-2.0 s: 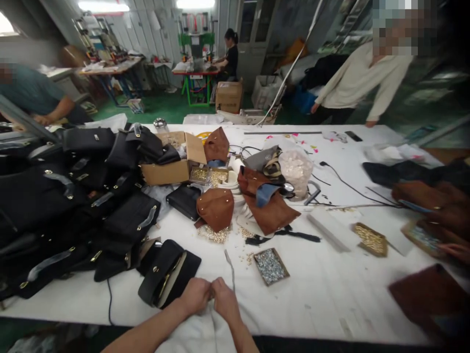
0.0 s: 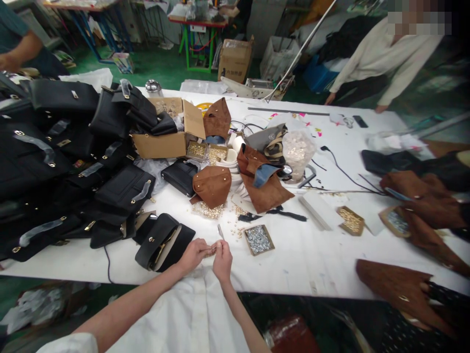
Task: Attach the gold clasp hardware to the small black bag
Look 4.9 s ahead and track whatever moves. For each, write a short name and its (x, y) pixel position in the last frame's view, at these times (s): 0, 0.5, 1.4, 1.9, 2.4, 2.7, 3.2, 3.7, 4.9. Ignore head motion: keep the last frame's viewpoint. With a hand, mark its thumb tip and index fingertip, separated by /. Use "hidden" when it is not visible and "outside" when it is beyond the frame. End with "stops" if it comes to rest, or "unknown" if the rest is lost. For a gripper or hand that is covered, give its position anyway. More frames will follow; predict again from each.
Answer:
small clear packet of gold hardware: (210, 251) (207, 261) (195, 271) stops
left hand: (214, 251)/(216, 255) (213, 258)/(213, 262) (210, 271)/(202, 270) (210, 269)/(202, 268) unknown
right hand: (221, 244)/(217, 245) (211, 245)/(210, 247) (209, 254)/(202, 255) (211, 254)/(205, 255) (210, 258)/(207, 255) (209, 259)/(205, 256) (209, 266)/(202, 261) (206, 269)/(201, 261) (207, 268)/(204, 259)

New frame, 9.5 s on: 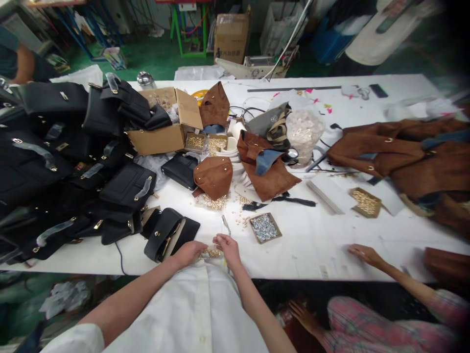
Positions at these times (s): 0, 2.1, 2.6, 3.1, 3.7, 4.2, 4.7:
small black flap bag: (171, 234) hidden (172, 229) (177, 232) (172, 237) (186, 233) (183, 236)
small clear packet of gold hardware: (211, 252) (214, 149) (217, 144) stops
right hand: (219, 237)/(217, 236) (212, 135)/(211, 136) (186, 208)/(185, 205) (177, 225)/(177, 224) (175, 217)/(173, 220) (159, 231)/(158, 230) (160, 231)/(158, 231)

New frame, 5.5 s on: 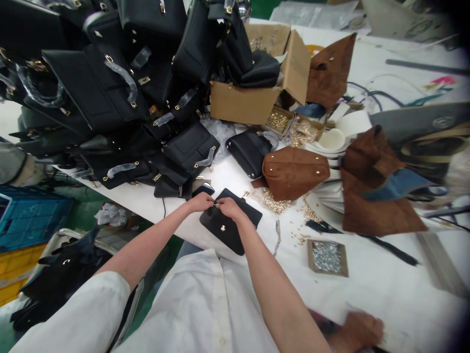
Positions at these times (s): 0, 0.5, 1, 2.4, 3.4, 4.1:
small black flap bag: (231, 221) (230, 220) (232, 218) (226, 210) stops
right hand: (217, 205)/(216, 207) (215, 214)/(215, 212) (216, 220)/(213, 218) (213, 225)/(216, 227) stops

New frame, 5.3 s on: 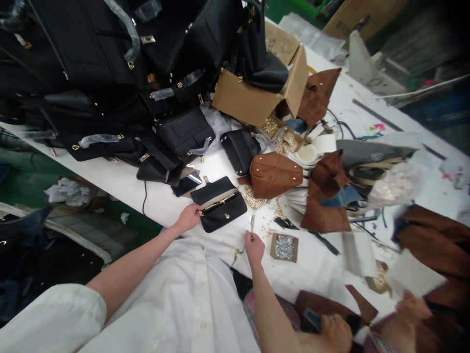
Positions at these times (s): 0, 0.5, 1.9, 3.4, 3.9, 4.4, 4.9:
right hand: (250, 234)/(248, 238) (235, 225)/(237, 223) (207, 211)/(206, 215) (204, 210)/(204, 212) (204, 209)/(206, 207) (205, 209)/(204, 205) (207, 216)/(208, 214)

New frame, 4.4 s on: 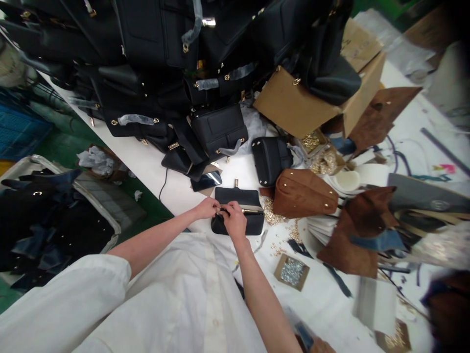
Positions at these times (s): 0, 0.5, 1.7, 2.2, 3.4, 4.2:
small black flap bag: (238, 212) (239, 212) (233, 216) (234, 214) (229, 213) (228, 214)
left hand: (218, 211)/(219, 213) (217, 216)/(219, 218) (210, 216)/(214, 206) (214, 210)/(219, 203) (217, 205)/(222, 199) (223, 205)/(227, 196)
right hand: (223, 211)/(222, 208) (223, 219)/(225, 217) (214, 219)/(213, 217) (219, 213)/(215, 208) (219, 204)/(218, 207) (222, 205)/(219, 205)

